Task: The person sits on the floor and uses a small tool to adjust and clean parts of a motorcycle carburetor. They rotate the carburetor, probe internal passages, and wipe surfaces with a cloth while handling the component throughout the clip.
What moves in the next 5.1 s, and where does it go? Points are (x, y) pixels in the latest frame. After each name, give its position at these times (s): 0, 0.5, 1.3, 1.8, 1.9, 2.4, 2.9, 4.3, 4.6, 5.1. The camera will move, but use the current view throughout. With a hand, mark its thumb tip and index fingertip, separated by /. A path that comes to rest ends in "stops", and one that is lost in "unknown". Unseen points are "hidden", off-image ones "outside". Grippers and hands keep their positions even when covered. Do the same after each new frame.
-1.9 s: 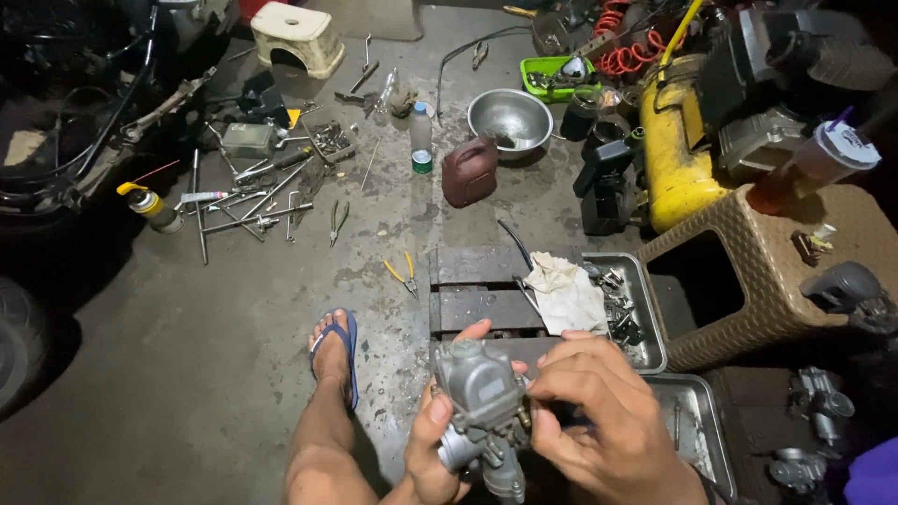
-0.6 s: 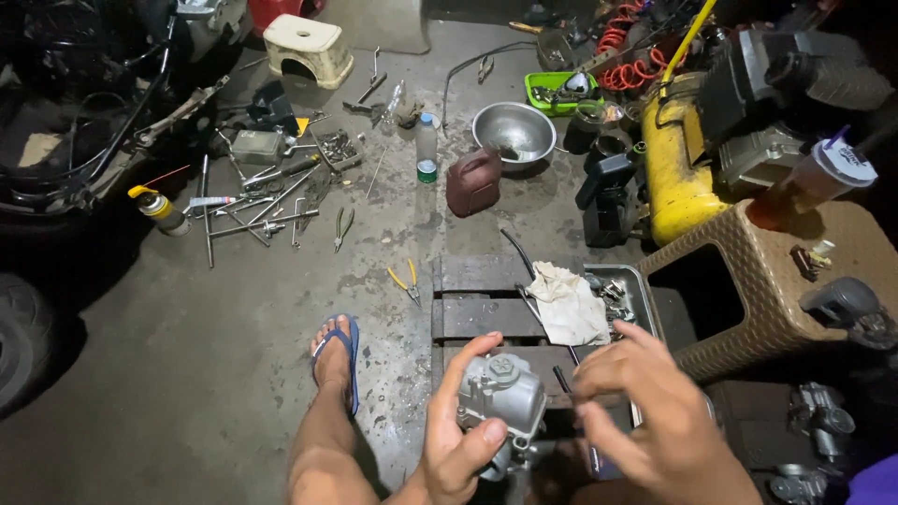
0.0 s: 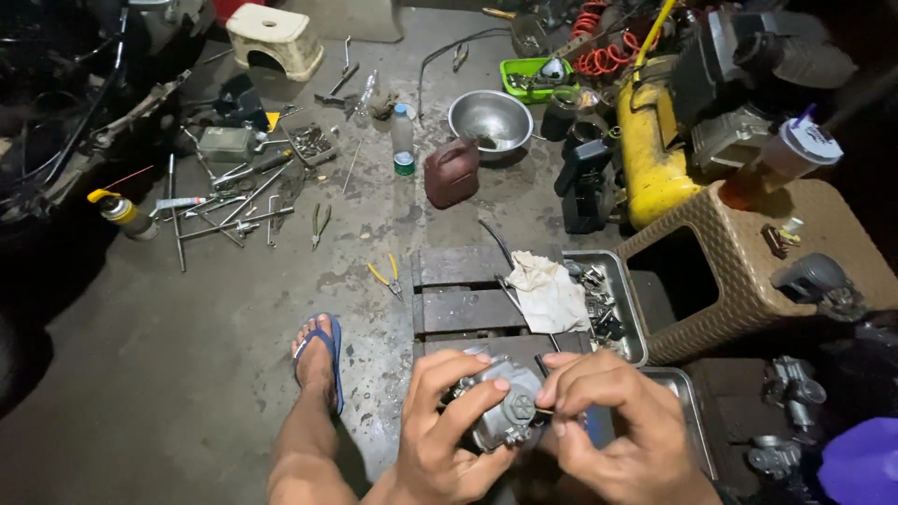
silver motorcycle carburetor: (500, 404) (502, 405) (500, 402) (498, 400) (499, 400) (498, 393) (498, 387) (508, 442) (505, 429) (499, 407)
small thin metal pin tool: (543, 411) (542, 409) (542, 404) (544, 395) (544, 395) (545, 391) (543, 388) (539, 419) (543, 421) (533, 407)
left hand: (514, 430)/(498, 386) (519, 424)/(508, 391) (521, 433)/(518, 398) (510, 430)/(519, 395) (511, 433)/(523, 395) (515, 415)/(525, 393) (502, 413)/(518, 383) (524, 481)/(521, 408) (541, 454)/(518, 394) (522, 421)/(501, 383)
right hand: (551, 413)/(563, 409) (554, 404)/(556, 406) (551, 401)/(562, 388) (553, 395)/(563, 388) (555, 401)/(561, 391) (552, 397)/(558, 386) (548, 392)/(553, 378) (541, 421)/(546, 408) (547, 422)/(548, 412) (545, 403)/(541, 405)

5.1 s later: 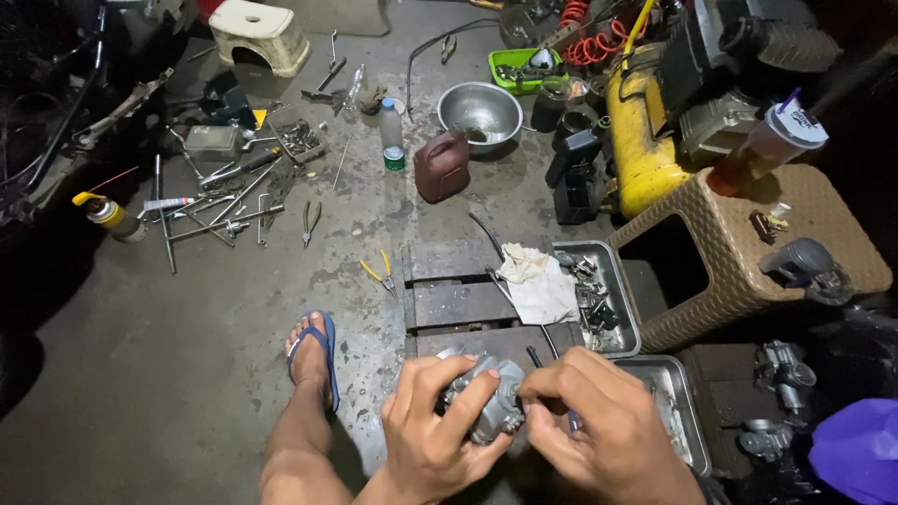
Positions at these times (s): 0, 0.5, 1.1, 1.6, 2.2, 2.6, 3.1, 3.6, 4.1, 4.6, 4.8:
silver motorcycle carburetor: (488, 398) (484, 397) (485, 396) (494, 428) (506, 446) (501, 417) (495, 415) (493, 404) (489, 395) (481, 364) (477, 330)
small thin metal pin tool: (522, 397) (519, 399) (519, 398) (529, 409) (560, 404) (546, 407) (531, 399) (533, 383) (522, 385) (515, 359) (509, 317)
left hand: (512, 411)/(490, 374) (508, 414)/(492, 379) (508, 414)/(492, 377) (529, 464)/(514, 395) (517, 480)/(525, 416) (534, 446)/(514, 389) (533, 439)/(511, 386) (524, 434)/(508, 381) (517, 408)/(490, 369) (502, 373)/(480, 341) (496, 331)/(479, 302)
right hand: (534, 392)/(529, 395) (531, 394)/(532, 399) (524, 397)/(532, 399) (538, 404)/(545, 412) (571, 406)/(581, 406) (550, 403)/(563, 405) (534, 395)/(544, 399) (543, 385)/(547, 379) (528, 391)/(539, 382) (523, 358)/(536, 356) (519, 316)/(524, 313)

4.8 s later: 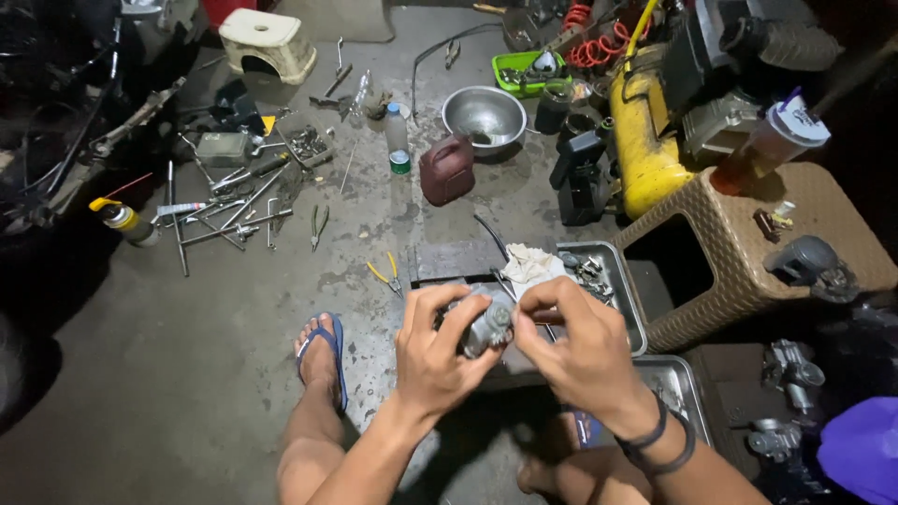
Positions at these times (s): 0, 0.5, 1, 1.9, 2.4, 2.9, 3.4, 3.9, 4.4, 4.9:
silver motorcycle carburetor: (481, 327) (471, 273) (469, 281) (468, 280) (479, 284) (479, 288) stops
small thin metal pin tool: (512, 314) (502, 263) (502, 269) (499, 269) (512, 279) (517, 284) (512, 285) (502, 279) (497, 277) (505, 290)
left hand: (500, 328)/(483, 299) (487, 277)/(475, 252) (488, 291)/(481, 263) (488, 292)/(483, 263) (498, 294)/(497, 272) (497, 299)/(498, 276) (491, 312)/(489, 277) (484, 306)/(480, 271) (482, 302)/(473, 267) (484, 310)/(480, 271)
right hand: (522, 313)/(526, 310) (509, 261)/(514, 256) (511, 267)/(518, 265) (504, 274)/(508, 267) (519, 286)/(524, 276) (524, 287)/(530, 278) (520, 287)/(528, 280) (509, 283)/(518, 276) (505, 278)/(512, 277) (516, 287)/(512, 283)

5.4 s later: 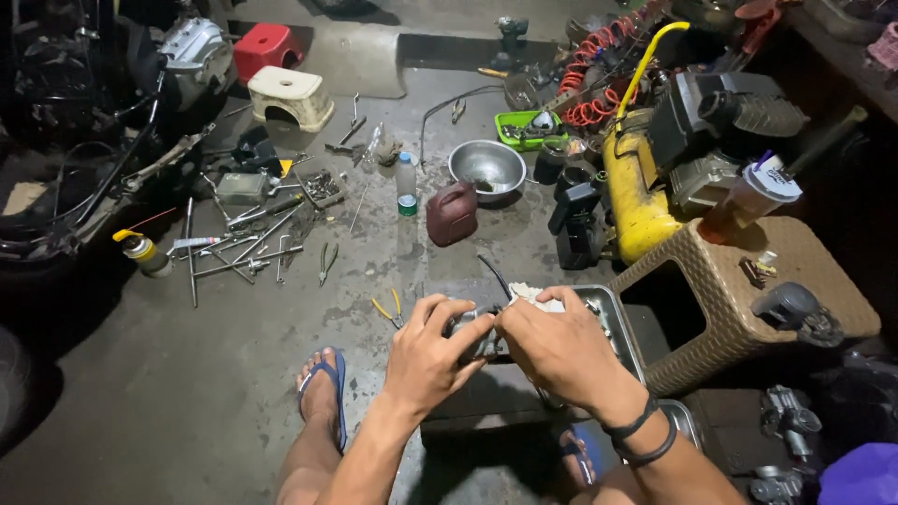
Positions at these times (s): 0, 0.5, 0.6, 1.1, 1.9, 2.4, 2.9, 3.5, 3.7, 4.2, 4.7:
silver motorcycle carburetor: (476, 337) (479, 341) (477, 343) (481, 341) (478, 340) (476, 341) (478, 337) (471, 346) (478, 351) (487, 353) (478, 354)
small thin metal pin tool: hidden hidden hidden (536, 328) (511, 337) (512, 352) (530, 334) (526, 340) (524, 342) (520, 349) (509, 357)
left hand: (482, 356)/(487, 319) (489, 365)/(497, 326) (488, 366)/(494, 329) (495, 362)/(493, 326) (489, 358)/(487, 326) (489, 345)/(497, 331) (494, 352)/(494, 324) (485, 364)/(490, 333) (492, 373)/(496, 341) (506, 367)/(496, 332) (493, 375)/(492, 335)
right hand: (514, 326)/(509, 327) (526, 338)/(520, 342) (529, 344)/(519, 343) (523, 335)/(539, 325) (514, 341)/(523, 338) (528, 350)/(525, 344) (514, 335)/(546, 329) (506, 349)/(513, 360) (519, 356)/(519, 360) (528, 353)/(539, 341) (517, 356)/(519, 355)

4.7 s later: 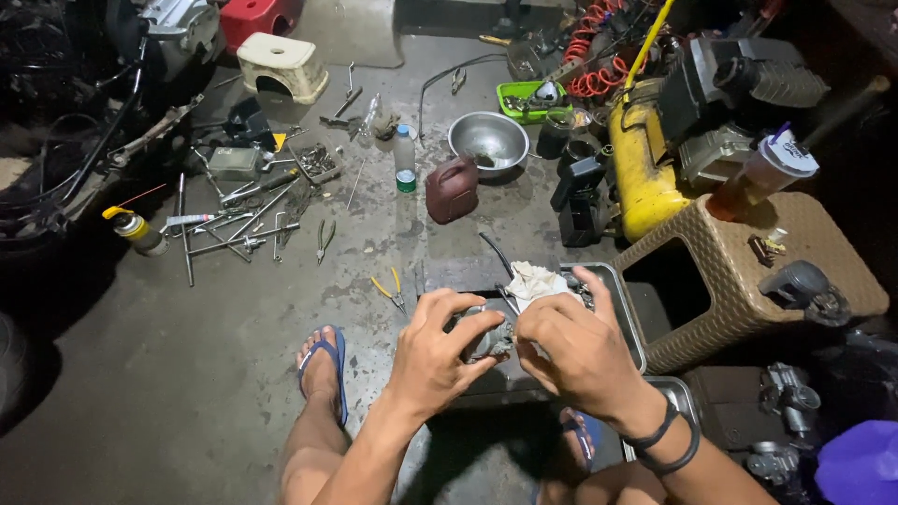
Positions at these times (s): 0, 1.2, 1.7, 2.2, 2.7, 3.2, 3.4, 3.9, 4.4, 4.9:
small thin metal pin tool: (514, 339) (519, 336) (526, 326) (520, 334) (517, 332) (522, 342) (528, 335) (523, 302) (532, 300) (504, 307)
left hand: (496, 356)/(495, 316) (514, 354)/(502, 317) (511, 350)/(489, 311) (504, 348)/(493, 316) (503, 349)/(494, 316) (507, 349)/(507, 325) (510, 347)/(508, 318) (508, 339)/(487, 305) (500, 343)/(475, 304) (494, 339)/(468, 305)
right hand: (521, 338)/(524, 337) (527, 327)/(529, 330) (536, 331)/(540, 324) (530, 339)/(527, 331) (529, 340)/(528, 329) (535, 348)/(530, 339) (537, 341)/(539, 332) (535, 315)/(534, 307) (545, 295)/(538, 294) (519, 321)/(510, 311)

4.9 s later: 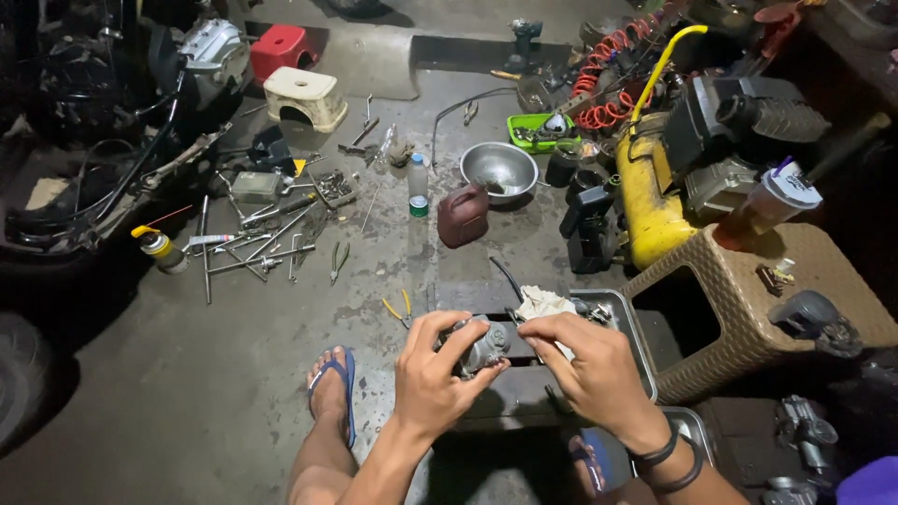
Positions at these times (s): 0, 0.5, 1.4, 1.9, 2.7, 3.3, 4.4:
silver motorcycle carburetor: (480, 346) (474, 348) (427, 348) (431, 351) (429, 387) (439, 372) (446, 370)
small thin metal pin tool: (516, 328) (494, 326) (458, 303) (443, 321) (448, 371) (446, 355) (454, 356)
left hand: (506, 360)/(482, 325) (504, 360)/(484, 326) (394, 298)/(425, 308) (393, 305)/(450, 313) (388, 340)/(435, 332) (398, 326)/(441, 332) (405, 330)/(402, 324)
right hand: (531, 342)/(522, 332) (499, 333)/(501, 325) (469, 303)/(464, 299) (462, 320)/(460, 315) (459, 374)/(467, 374) (460, 359)/(462, 353) (467, 357)/(469, 354)

